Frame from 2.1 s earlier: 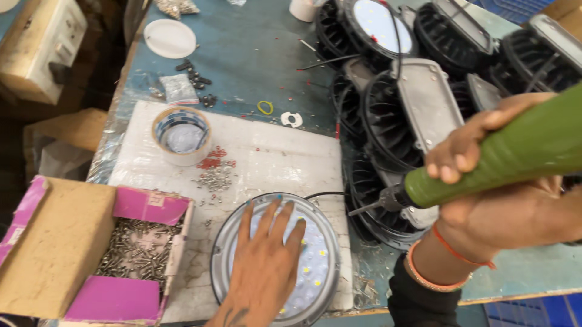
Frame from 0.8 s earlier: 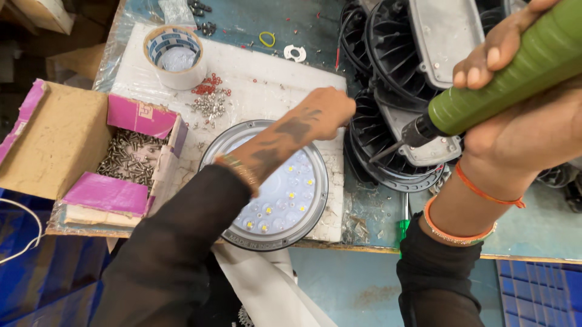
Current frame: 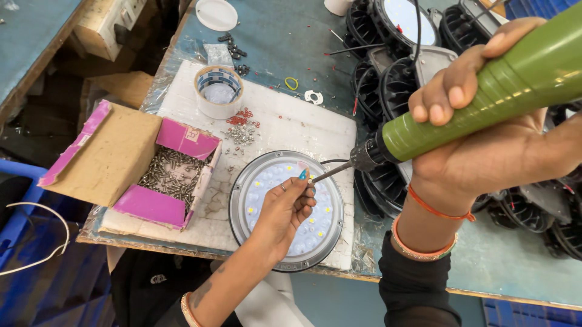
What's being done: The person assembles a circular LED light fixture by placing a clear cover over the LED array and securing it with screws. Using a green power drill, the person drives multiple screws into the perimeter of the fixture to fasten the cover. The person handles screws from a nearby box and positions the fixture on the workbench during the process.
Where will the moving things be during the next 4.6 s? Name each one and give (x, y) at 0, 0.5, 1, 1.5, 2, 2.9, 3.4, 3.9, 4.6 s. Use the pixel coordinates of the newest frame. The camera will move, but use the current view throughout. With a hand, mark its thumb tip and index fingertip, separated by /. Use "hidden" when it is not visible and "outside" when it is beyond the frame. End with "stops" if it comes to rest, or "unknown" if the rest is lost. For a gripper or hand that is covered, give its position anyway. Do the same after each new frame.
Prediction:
green electric screwdriver: (482, 98) (475, 98) (485, 104) (478, 142) (451, 189) (440, 209) (443, 210) (446, 216) (440, 212)
round LED light fixture: (286, 211) (286, 211) (291, 204) (295, 174) stops
small silver screw: (310, 182) (313, 180) (331, 171) (344, 183) (330, 203) (313, 215) (313, 216) (312, 218) (307, 217)
left hand: (304, 179)/(307, 189) (300, 179)/(312, 180) (301, 260)/(318, 237) (306, 243)/(322, 198) (304, 238)/(330, 190) (308, 236)/(321, 213) (307, 234)/(319, 212) stops
right hand: (556, 81)/(491, 64) (538, 80)/(491, 59) (537, 73)/(506, 52) (526, 113)/(507, 91) (499, 177)/(483, 155) (486, 224)/(457, 188) (497, 230)/(457, 188) (511, 241)/(460, 205) (497, 225)/(448, 197)

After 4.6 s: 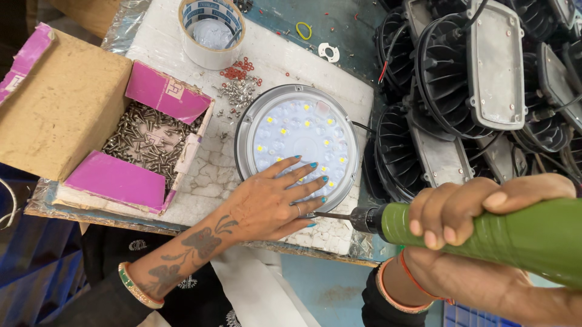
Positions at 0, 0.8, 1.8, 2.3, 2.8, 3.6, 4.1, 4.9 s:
green electric screwdriver: (482, 232) (486, 233) (495, 234) (497, 231) (449, 212) (448, 206) (438, 200) (449, 186)
left hand: (307, 224)/(317, 202) (311, 219)/(313, 214) (290, 217)/(313, 209) (255, 207)/(270, 160) (249, 181)/(264, 161) (257, 151)/(235, 104) (247, 148)/(235, 112) (149, 143)/(157, 140)
right hand: (562, 263)/(498, 216) outside/(480, 232) outside/(455, 227) outside/(555, 222) (514, 224)/(502, 227) (501, 213)/(491, 222) (487, 203)/(481, 217) (534, 175)/(505, 175)

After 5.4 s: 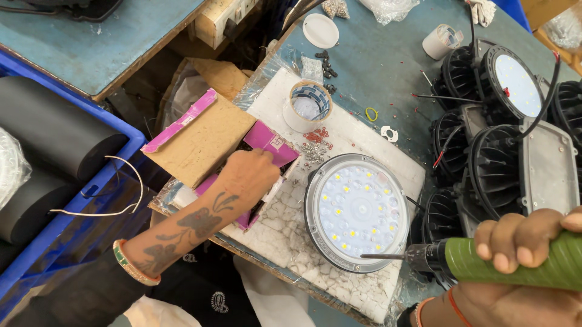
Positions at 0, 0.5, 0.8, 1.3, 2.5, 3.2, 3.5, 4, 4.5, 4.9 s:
green electric screwdriver: (500, 259) (509, 259) (509, 264) (484, 267) (482, 251) (468, 237) (468, 234) (467, 238) (464, 230) (461, 230)
small silver screw: hidden hidden hidden (316, 247) (321, 226) (316, 224) (315, 219) (314, 223) (312, 224) (311, 219)
left hand: (260, 178)/(261, 177) (260, 168)/(256, 168) (283, 214)/(287, 199) (316, 250)/(312, 229) (317, 241)/(321, 209) (311, 241)/(307, 203) (316, 241)/(310, 205) (316, 230)/(316, 219) (315, 232)/(317, 220) (322, 247)/(320, 213)
right hand: outside/(555, 244) outside/(568, 265) outside/(569, 279) outside/(540, 258) outside/(505, 245) outside/(476, 228) outside/(469, 228) outside/(473, 225) outside/(455, 222) outside/(456, 219)

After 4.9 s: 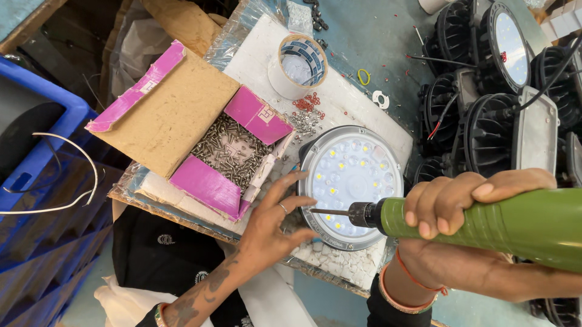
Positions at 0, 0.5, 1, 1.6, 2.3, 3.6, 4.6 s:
green electric screwdriver: (477, 223) (480, 219) (488, 231) (497, 223) (492, 220) (502, 225) (501, 221)
left hand: (316, 235)/(314, 199) (313, 238)/(322, 187) (314, 240)/(323, 191) (322, 188)/(303, 161) (318, 186)/(307, 149) (319, 188)/(310, 150) (318, 187)/(311, 154)
right hand: outside/(476, 214) outside/(471, 215) outside/(468, 225) outside/(470, 219) outside/(457, 211) outside/(462, 211) outside/(448, 196)

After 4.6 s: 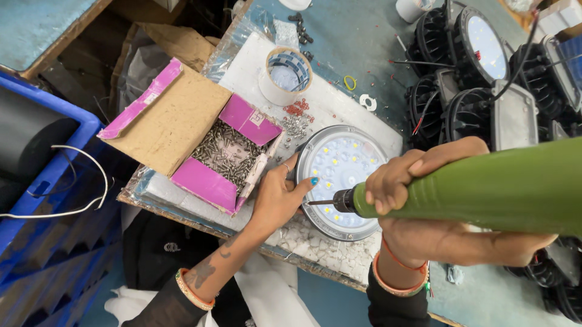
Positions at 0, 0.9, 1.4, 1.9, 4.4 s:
green electric screwdriver: (464, 191) (526, 205) (455, 203) hidden (548, 101)
round LED light fixture: (344, 183) (342, 188) (340, 196) stops
left hand: (311, 182)/(304, 152) (307, 195)/(295, 163) (293, 204)/(288, 175) (223, 177)/(235, 159) (323, 184)/(324, 178)
right hand: (555, 264)/(422, 176) outside/(571, 203) (502, 207)/(507, 208) unknown

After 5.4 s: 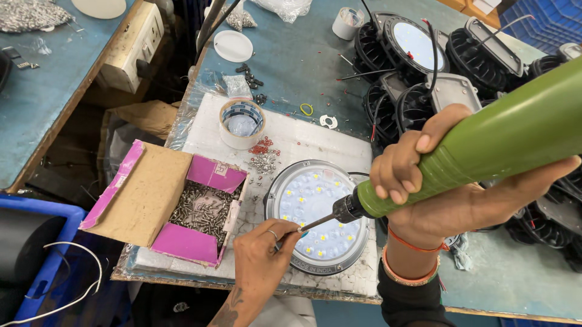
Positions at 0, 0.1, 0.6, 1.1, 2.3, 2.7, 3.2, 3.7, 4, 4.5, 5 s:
green electric screwdriver: (464, 150) (461, 153) (451, 160) (408, 109) (419, 131) (417, 130) (414, 125) (385, 120) (380, 123) (374, 128) (384, 134)
small silver screw: (299, 231) (299, 231) (296, 229) (278, 193) (280, 202) (280, 205) (272, 197) (264, 189) (263, 186) (263, 186) (269, 186)
left hand: (297, 233)/(294, 228) (298, 233)/(294, 229) (299, 233)/(295, 226) (261, 214)/(277, 187) (280, 206)/(279, 200) (280, 209)/(280, 202) (287, 229)/(266, 198) (283, 213)/(262, 192) (283, 210)/(273, 191) (281, 207)/(272, 187) (282, 207)/(270, 187)
right hand: outside/(427, 162) outside/(427, 160) (578, 190)/(425, 170) (508, 143)/(381, 130) (528, 165)/(397, 146) (530, 164)/(397, 145) (524, 156)/(394, 138) (472, 143)/(370, 132) (458, 146)/(366, 135) (442, 151)/(357, 140) (462, 158)/(369, 143)

